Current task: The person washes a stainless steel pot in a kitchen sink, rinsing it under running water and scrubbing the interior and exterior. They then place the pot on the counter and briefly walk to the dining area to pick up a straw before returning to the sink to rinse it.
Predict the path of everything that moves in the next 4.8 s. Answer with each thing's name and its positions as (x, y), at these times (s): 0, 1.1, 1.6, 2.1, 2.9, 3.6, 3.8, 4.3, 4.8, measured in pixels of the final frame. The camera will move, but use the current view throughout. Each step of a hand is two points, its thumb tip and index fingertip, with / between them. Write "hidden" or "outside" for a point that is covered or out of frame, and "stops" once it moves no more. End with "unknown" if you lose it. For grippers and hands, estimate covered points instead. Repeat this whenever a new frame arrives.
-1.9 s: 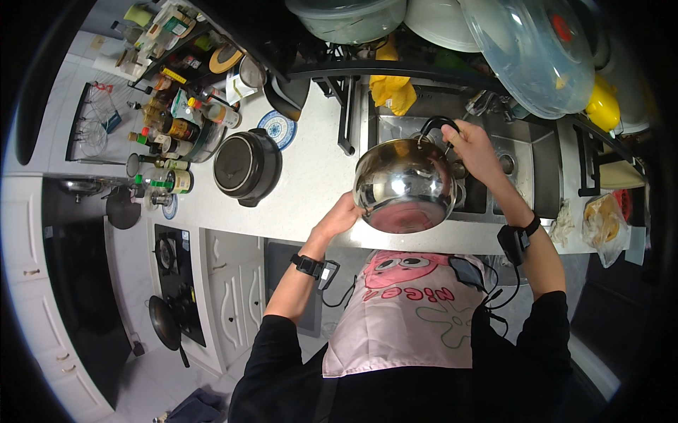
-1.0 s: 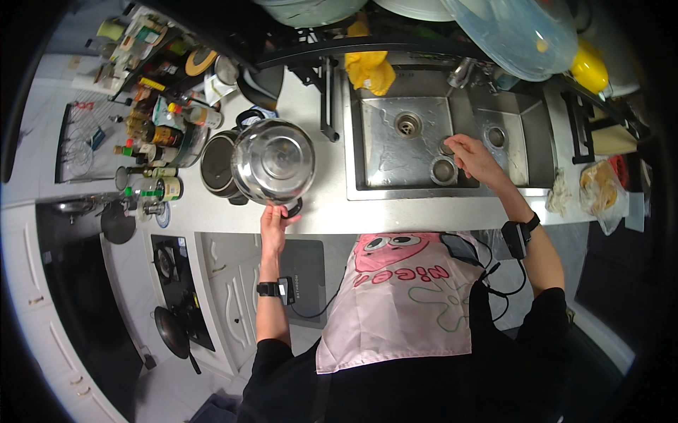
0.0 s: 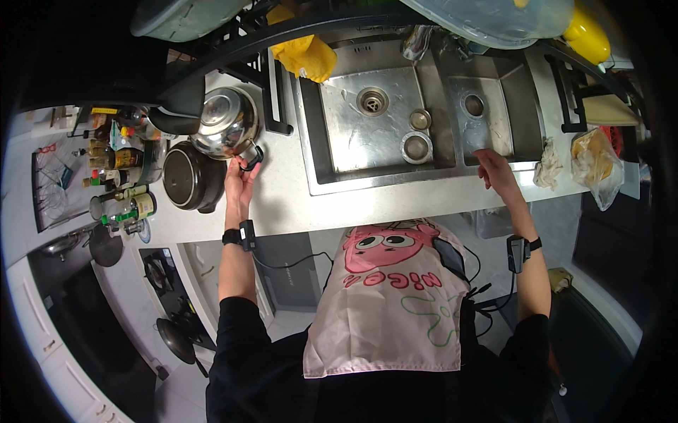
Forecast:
left hand: (233, 159)/(241, 161) (237, 162)/(239, 160) (329, 168)/(332, 166) (336, 174)/(338, 171) (344, 172)/(341, 171) (345, 172)/(342, 171) (343, 173)/(341, 171) (342, 172)/(340, 170) (338, 172)/(336, 171)
right hand: (479, 155)/(473, 156) (446, 118)/(467, 104) (445, 121)/(460, 105) (443, 123)/(456, 109) (447, 126)/(453, 112) (447, 127)/(451, 114) (446, 126)/(450, 116) stops

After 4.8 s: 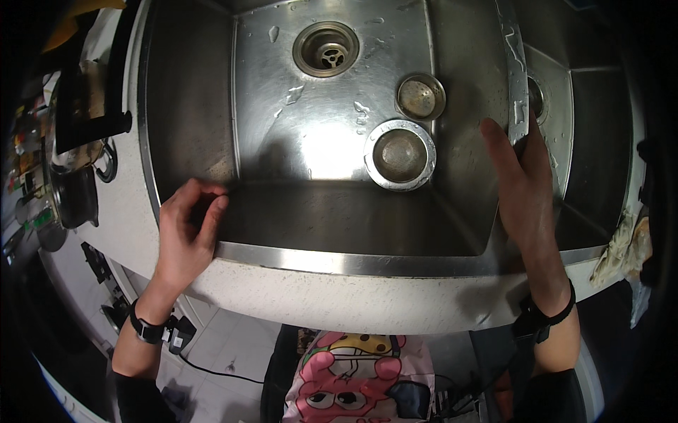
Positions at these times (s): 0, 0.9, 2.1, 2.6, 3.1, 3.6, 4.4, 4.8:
left hand: (222, 199)/(219, 196) (236, 189)/(237, 186) (230, 166)/(230, 161) (239, 157)/(239, 154) (242, 158)/(242, 155) (245, 170)/(246, 169) (254, 180)/(253, 174) (259, 181)/(255, 176)
right hand: (490, 123)/(497, 102) (482, 115)/(510, 99) (462, 101)/(509, 95) (417, 122)/(434, 96) (377, 187)/(377, 175) (412, 106)/(405, 99) (389, 145)/(394, 128) (398, 126)/(401, 115)

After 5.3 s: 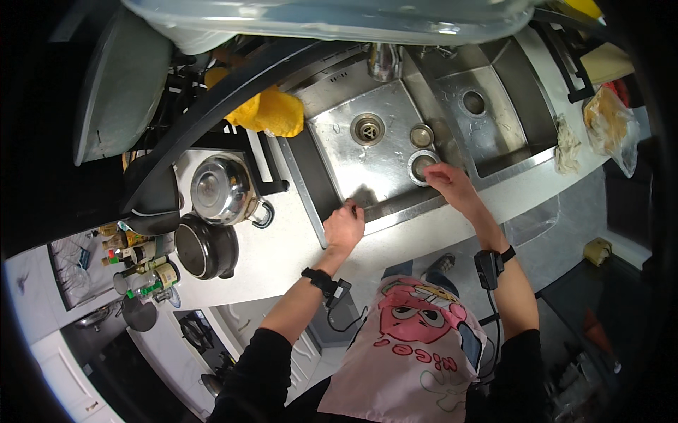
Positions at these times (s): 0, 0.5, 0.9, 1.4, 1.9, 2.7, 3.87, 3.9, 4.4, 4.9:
left hand: (357, 208)/(354, 207) (339, 190)/(341, 187) (447, 207)/(451, 208) (544, 252)/(543, 256) (464, 182)/(471, 194) (496, 166)/(505, 171) (561, 414)/(546, 421) (560, 417)/(545, 422) outside outside
right hand: (426, 181)/(425, 171) (514, 250)/(501, 244) (556, 339)/(551, 330) (554, 362)/(551, 349) (572, 313)/(564, 298) (585, 311)/(580, 300) outside/(549, 422) outside outside/(552, 422) outside

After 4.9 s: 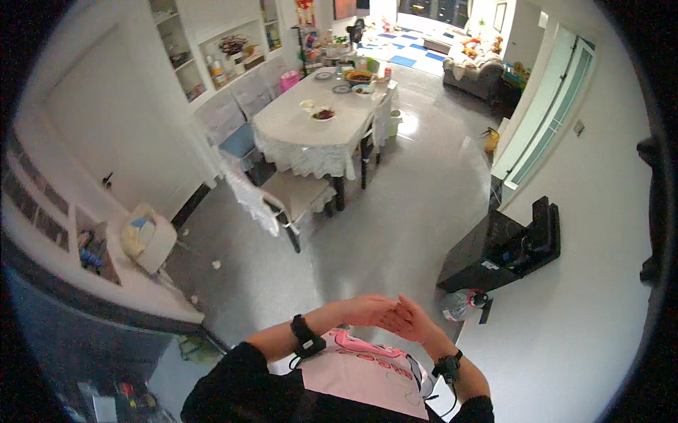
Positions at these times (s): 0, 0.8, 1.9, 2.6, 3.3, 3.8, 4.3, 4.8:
left hand: (395, 303)/(408, 317) (414, 143)/(424, 151) (440, 85)/(442, 85) (434, 67)/(436, 68) (422, 77)/(421, 79) (423, 75)/(421, 75) (437, 75)/(433, 74) (461, 83)/(457, 82)
right hand: (404, 298)/(390, 310) (447, 155)/(438, 160) (461, 91)/(458, 92) (441, 73)/(439, 76) (416, 101)/(418, 103) (418, 95)/(419, 98) (419, 85)/(420, 89) (430, 84)/(432, 89)

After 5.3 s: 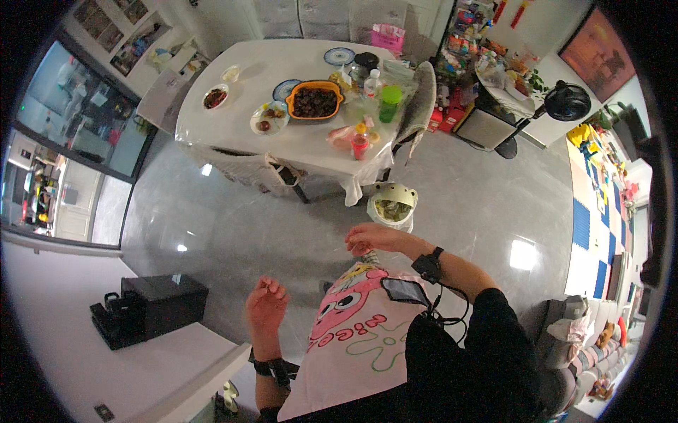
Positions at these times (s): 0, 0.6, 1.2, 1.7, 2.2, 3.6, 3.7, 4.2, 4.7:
left hand: (262, 289)/(265, 284) (321, 237)/(324, 226) (359, 207)/(365, 194) (483, 127)/(488, 125) (483, 69)/(485, 67) (462, 1)/(462, 2) outside outside outside
right hand: (349, 238)/(345, 243) (408, 208)/(399, 212) (440, 200)/(437, 203) (536, 140)/(534, 140) (536, 81)/(535, 82) (504, 17)/(501, 18) (505, 18)/(502, 19) (512, 29)/(509, 31) (513, 32)/(509, 33)

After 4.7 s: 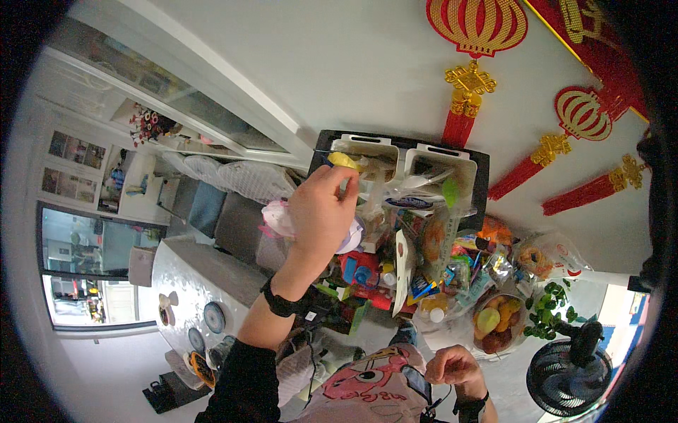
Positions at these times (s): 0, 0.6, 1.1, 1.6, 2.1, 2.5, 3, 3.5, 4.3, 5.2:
straw in clear wrapper: hidden (288, 227) (213, 417) outside outside outside outside (146, 396) (119, 332) (103, 303)
left hand: (353, 183)/(351, 178) (254, 247)/(252, 240) outside outside outside outside outside (147, 397)/(149, 399) (120, 335)/(122, 337) (103, 302)/(104, 302)
right hand: (450, 381)/(438, 376) (407, 379)/(398, 370) (239, 420)/(231, 405) outside outside outside outside (144, 395)/(145, 395) (118, 330)/(119, 330) (100, 298)/(101, 301)

